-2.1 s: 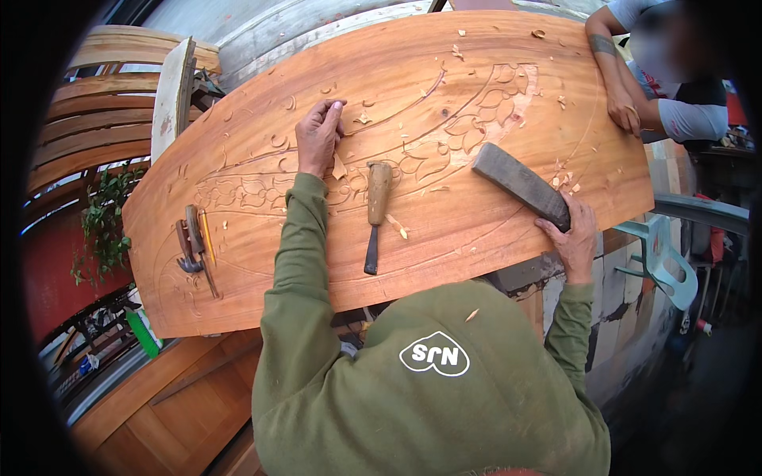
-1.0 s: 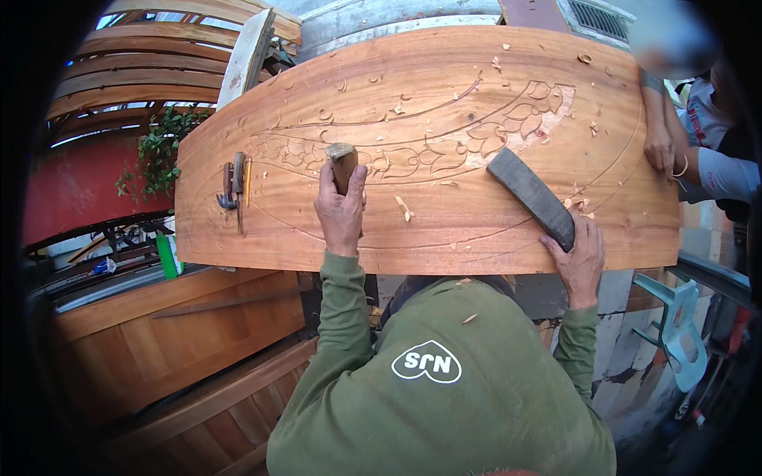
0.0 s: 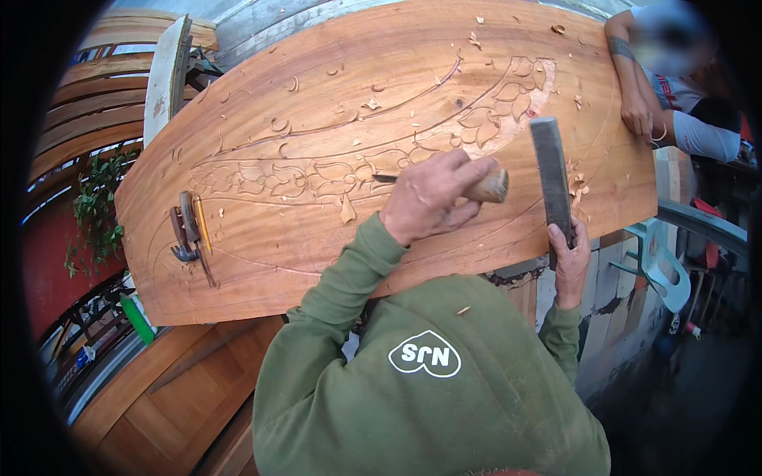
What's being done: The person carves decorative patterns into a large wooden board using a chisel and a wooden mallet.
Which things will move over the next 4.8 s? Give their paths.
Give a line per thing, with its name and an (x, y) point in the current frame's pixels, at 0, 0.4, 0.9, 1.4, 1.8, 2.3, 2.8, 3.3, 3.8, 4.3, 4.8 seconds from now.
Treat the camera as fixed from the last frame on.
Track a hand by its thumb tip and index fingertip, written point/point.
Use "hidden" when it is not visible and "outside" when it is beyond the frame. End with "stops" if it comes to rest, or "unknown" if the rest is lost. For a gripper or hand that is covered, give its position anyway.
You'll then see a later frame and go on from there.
wooden-handled chisel: (446, 182) (466, 200) (440, 208) (438, 199) (435, 191) (433, 197) (432, 192) (431, 193) (424, 203) stops
dark wooden block mallet: (551, 178) (593, 280) (537, 282) (521, 274) (453, 254) (440, 334) (426, 258) (428, 307) (445, 321) (462, 339) (441, 298)
left hand: (473, 200)/(489, 168) (482, 236)/(508, 222) (470, 244)/(481, 228) (459, 236)/(462, 228) (449, 234)/(451, 226) (449, 234)/(451, 228) (447, 229)/(448, 225) (447, 229)/(449, 222) (451, 229)/(439, 223) (441, 244)/(438, 237) (439, 239)/(436, 228)
right hand: (547, 227)/(564, 217) (521, 291)/(552, 267) (474, 305)/(509, 290) (465, 303)/(518, 284) (461, 265)/(494, 250) (455, 290)/(488, 281) (460, 265)/(480, 249) (457, 272)/(480, 267) (453, 293)/(491, 290) (458, 289)/(500, 292) (459, 280)/(487, 262)

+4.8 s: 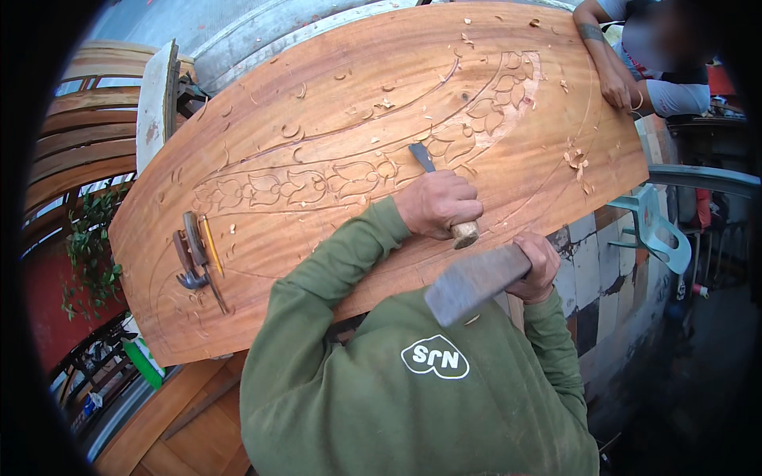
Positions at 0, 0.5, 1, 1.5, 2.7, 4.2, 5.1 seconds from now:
wooden-handled chisel: (443, 195) (443, 195) (439, 190) (420, 180) (463, 177) (477, 172) (480, 169)
dark wooden block mallet: (479, 283) (481, 296) (457, 254) (456, 260) (482, 240) (533, 287) (516, 241)
left hand: (468, 225)/(465, 213) (461, 227)/(464, 217) (460, 225)/(462, 216) (456, 209)/(454, 204) (488, 210)/(486, 200) (504, 188)/(503, 181) (505, 190)/(509, 183)
right hand: (492, 263)/(519, 237) (494, 270)/(522, 246) (487, 260)/(508, 240) (486, 255)/(507, 231) (498, 237)/(526, 214) (525, 226)/(560, 214) (529, 229)/(558, 200)

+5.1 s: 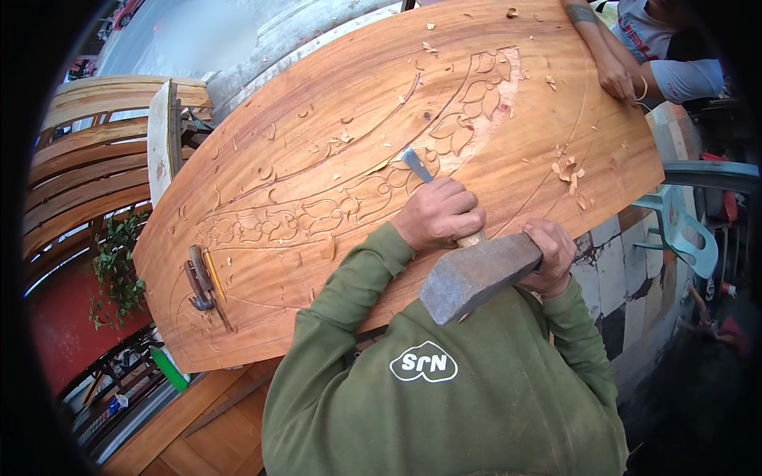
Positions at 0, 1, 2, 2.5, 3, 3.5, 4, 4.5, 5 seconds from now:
wooden-handled chisel: (441, 198) (360, 180) hidden hidden (219, 277) (276, 208) (326, 131) (344, 119) (359, 116)
dark wooden block mallet: (480, 276) (472, 195) (506, 145) (500, 151) (528, 163) (565, 172) (571, 159) (462, 16) (419, 31)
left hand: (473, 217)/(473, 211) (398, 171)/(397, 152) (339, 142)/(331, 130) (260, 172)/(246, 163) (223, 256)/(209, 256) (244, 163)/(237, 162) (295, 87)/(302, 99) (336, 67)/(336, 76) (359, 69)/(359, 78)
right hand: (500, 260)/(529, 228) (498, 226)/(525, 205) (500, 195)/(526, 188) (495, 201)/(526, 186) (501, 212)/(534, 190) (515, 208)/(558, 191) (526, 211)/(562, 179) (434, 31)/outside (402, 43)/(374, 12)

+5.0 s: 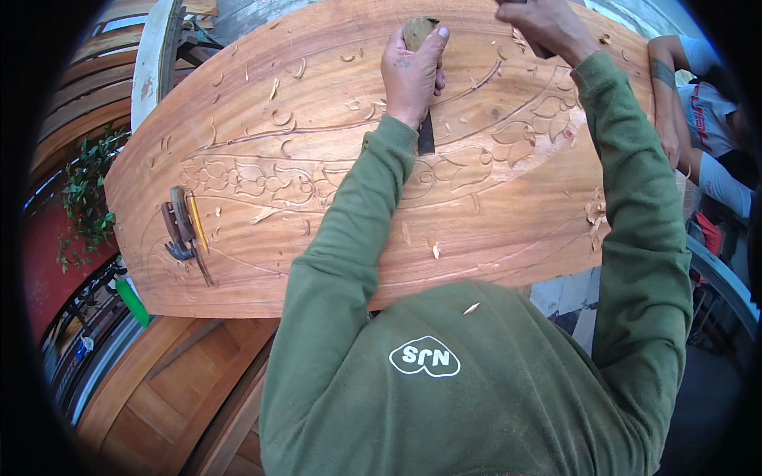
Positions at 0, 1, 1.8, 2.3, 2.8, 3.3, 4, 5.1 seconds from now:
wooden-handled chisel: (423, 83) (413, 83) (428, 79) (431, 90) (437, 76) (442, 78) (453, 76) (394, 134)
dark wooden block mallet: (530, 24) (555, 26) (536, 24) (500, 13) (524, 15) (513, 10) (464, 4) (595, 201)
left hand: (446, 32)/(436, 39) (410, 21)/(407, 33) (443, 24)/(429, 33) (445, 28)/(448, 37) (447, 22)/(435, 30) (461, 26)/(447, 32) (468, 21)/(454, 28) (386, 146)/(392, 105)
right hand: (507, 27)/outside (544, 46)/outside (502, 33)/outside (526, 41)/outside (519, 32)/outside (525, 34)/outside (542, 41)/outside (565, 225)/(578, 199)

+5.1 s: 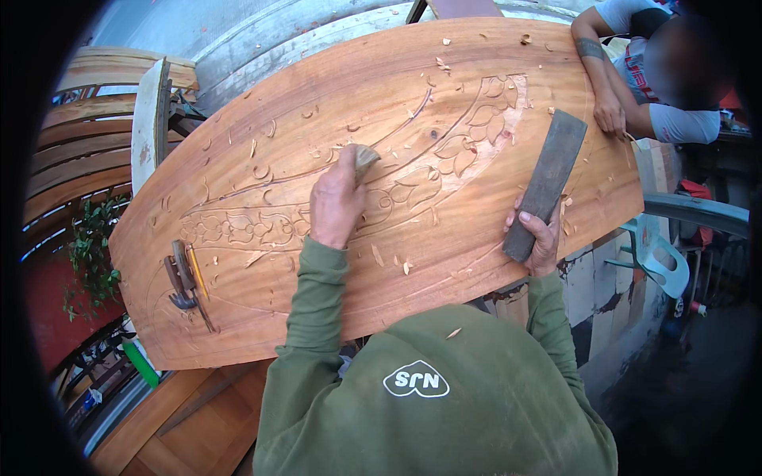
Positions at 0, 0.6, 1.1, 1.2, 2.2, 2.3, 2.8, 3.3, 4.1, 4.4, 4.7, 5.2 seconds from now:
wooden-handled chisel: (354, 174) (242, 279) (242, 273) (239, 271) stops
left hand: (350, 185)/(347, 149) (249, 250)/(222, 241) (249, 239)/(223, 241) (247, 237)/(222, 240) (246, 236)/(225, 240) (246, 238)/(226, 242) (248, 236)/(227, 241) (248, 236)/(224, 236) stops
right hand: (524, 215)/(532, 190) (525, 207)/(531, 185) (524, 200)/(528, 186) stops

